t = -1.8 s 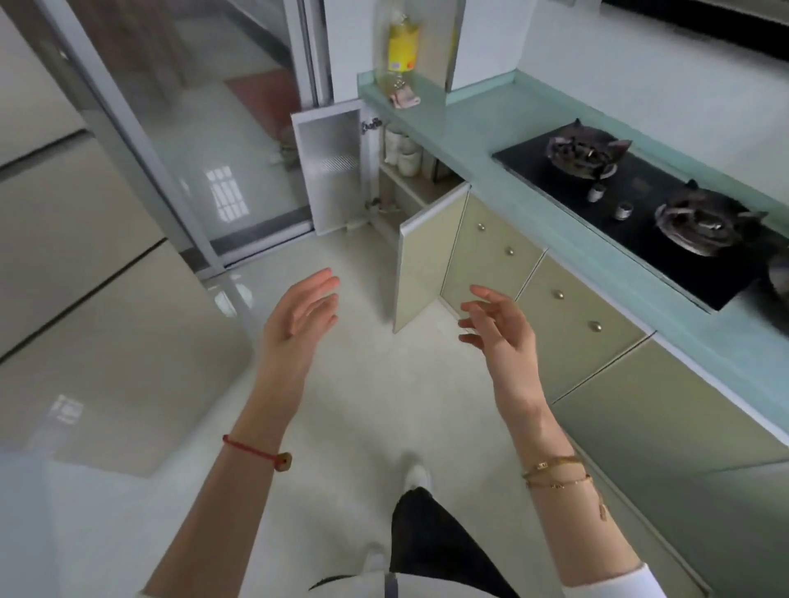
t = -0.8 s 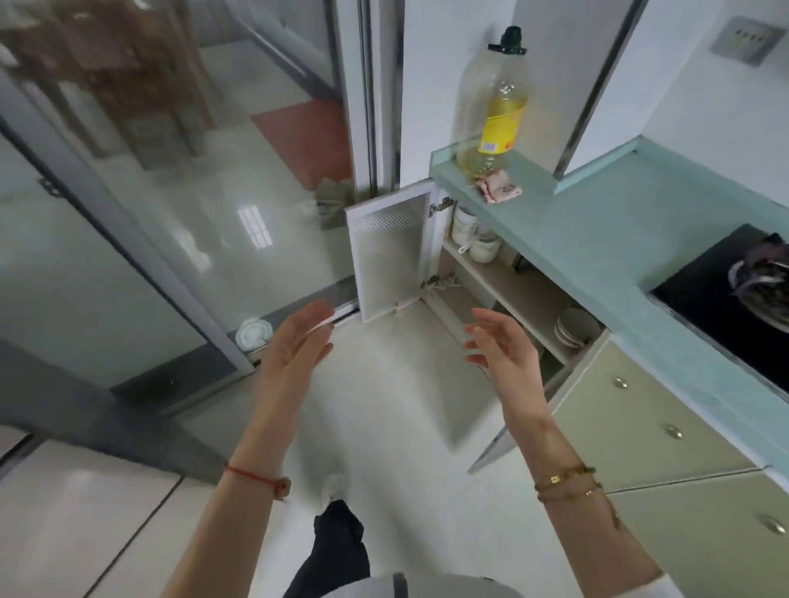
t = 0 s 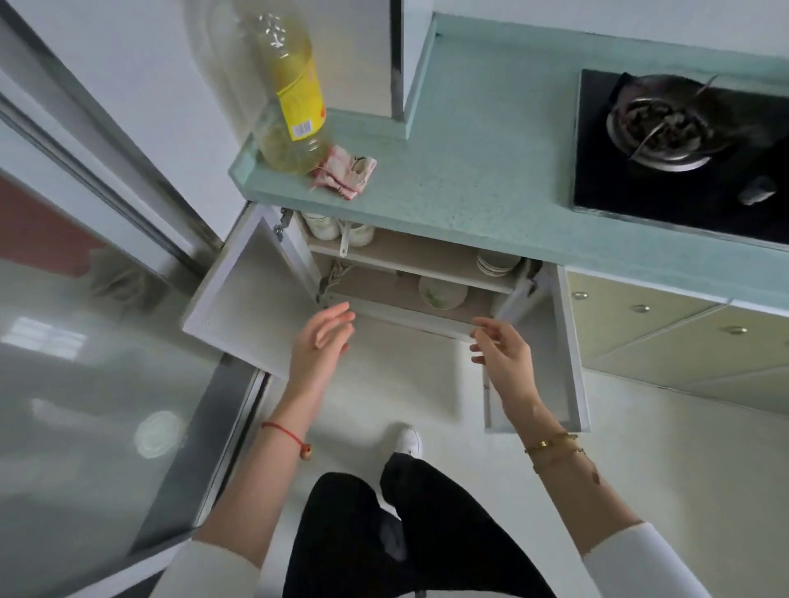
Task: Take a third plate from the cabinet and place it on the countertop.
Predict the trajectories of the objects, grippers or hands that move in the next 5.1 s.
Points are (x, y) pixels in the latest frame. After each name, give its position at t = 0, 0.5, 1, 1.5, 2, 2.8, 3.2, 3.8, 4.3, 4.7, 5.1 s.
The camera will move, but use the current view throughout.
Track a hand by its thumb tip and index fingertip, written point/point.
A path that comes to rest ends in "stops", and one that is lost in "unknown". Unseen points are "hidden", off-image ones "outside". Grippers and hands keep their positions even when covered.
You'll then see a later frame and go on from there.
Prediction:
white plate with green floral pattern: (443, 290) (443, 290) (443, 290) (442, 289) (438, 293) (422, 316) (450, 287) outside outside outside outside
left hand: (350, 325)/(351, 305) (392, 301)/(393, 293) (417, 296)/(411, 285) (424, 294)/(423, 288) (420, 301)/(421, 289) (393, 328)/(389, 310) (407, 300)/(405, 271) (706, 325)/(732, 267) outside outside outside
right hand: (480, 334)/(474, 324) (455, 315)/(453, 311) (457, 302)/(464, 303) (457, 301)/(470, 299) (455, 305)/(459, 301) (447, 339)/(454, 329) (482, 323)/(495, 309) outside outside outside outside

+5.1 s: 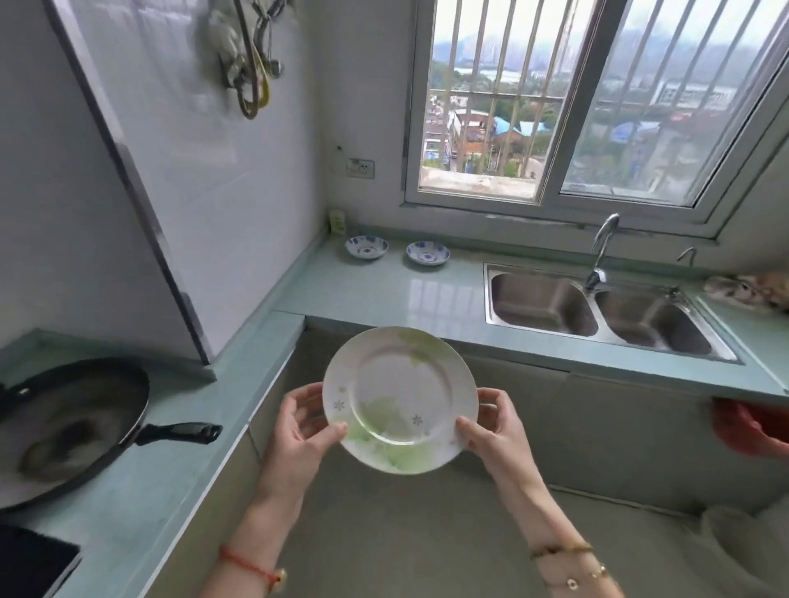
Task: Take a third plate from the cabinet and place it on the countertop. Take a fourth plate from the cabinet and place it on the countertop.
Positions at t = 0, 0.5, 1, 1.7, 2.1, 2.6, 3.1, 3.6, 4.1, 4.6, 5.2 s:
white plate with green floral pattern: (399, 399) (395, 293) (359, 273) (348, 287) (348, 288) (346, 287) (346, 287) (346, 287) hidden hidden hidden
left hand: (345, 427)/(328, 388) (366, 298)/(353, 281) (341, 277)/(327, 269) (330, 291)/(320, 282) (330, 291)/(321, 282) (314, 256)/(305, 253) (312, 281)/(294, 278) (420, 457)/(397, 471) outside unknown
right hand: (459, 422)/(465, 399) (434, 300)/(435, 286) (390, 270)/(392, 264) (375, 282)/(375, 279) (374, 283)/(376, 279) (359, 241)/(355, 239) (343, 247)/(331, 244) (345, 357)/(328, 367) outside unknown

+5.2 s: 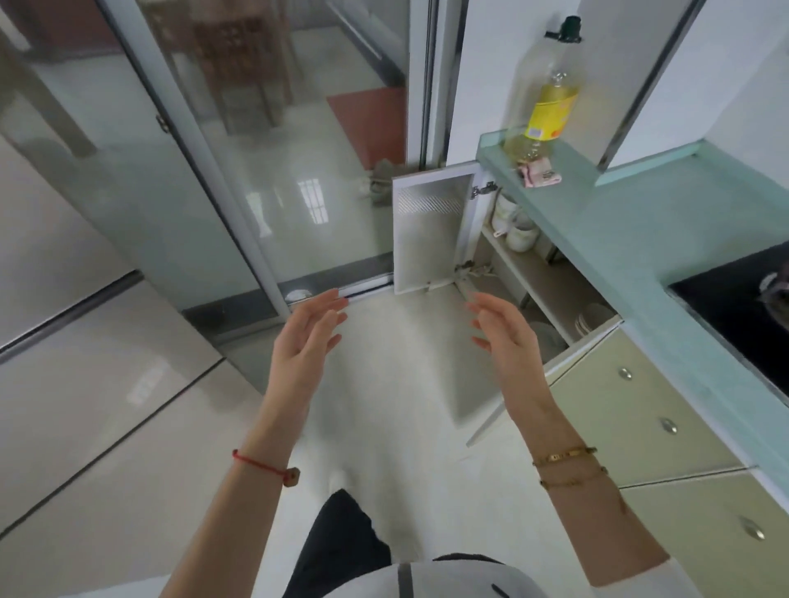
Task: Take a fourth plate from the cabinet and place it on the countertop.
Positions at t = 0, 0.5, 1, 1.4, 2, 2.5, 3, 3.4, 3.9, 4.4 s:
white plate with green floral pattern: hidden (536, 333) (536, 333) (536, 333) (536, 333) (538, 339) (523, 332) (509, 315) (523, 254) (580, 254)
left hand: (331, 315)/(341, 293) (420, 187)/(430, 183) (491, 207)/(498, 208) (503, 266)/(508, 264) (515, 325)/(518, 319) (523, 330)/(531, 327) (508, 326)/(522, 320) (490, 307)/(503, 300) (496, 248)/(521, 236) (559, 239)/(608, 231)
right hand: (485, 315)/(476, 298) (491, 244)/(495, 239) (530, 254)/(533, 254) (528, 298)/(529, 300) (538, 361)/(541, 364) (546, 359)/(556, 361) (531, 354)/(537, 350) (513, 344)/(526, 342) (521, 302)/(538, 297) (563, 325)/(585, 329)

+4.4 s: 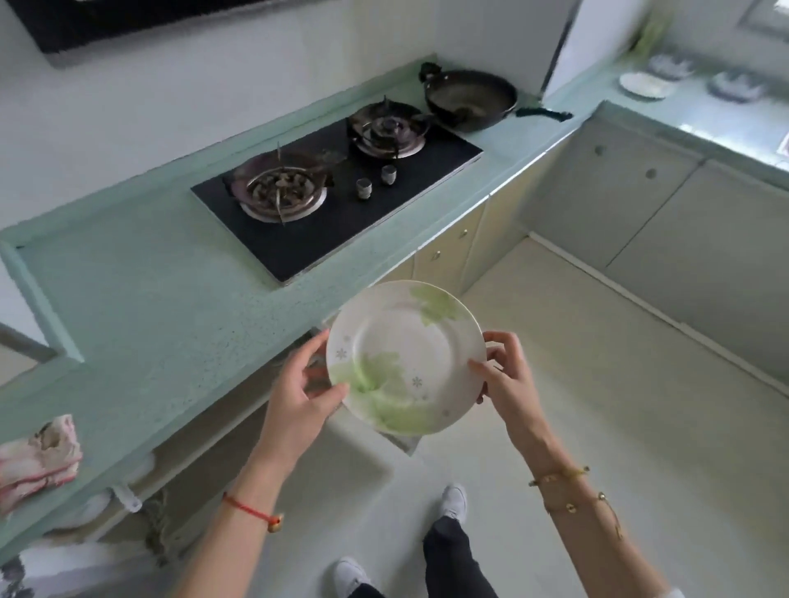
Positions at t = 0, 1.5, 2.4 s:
white plate with green floral pattern: (406, 358) outside (760, 64)
left hand: (349, 389)/(333, 331) (750, 113)/(760, 84) (725, 75)/(718, 62)
right hand: (473, 368)/(475, 346) outside (778, 87)/(781, 85)

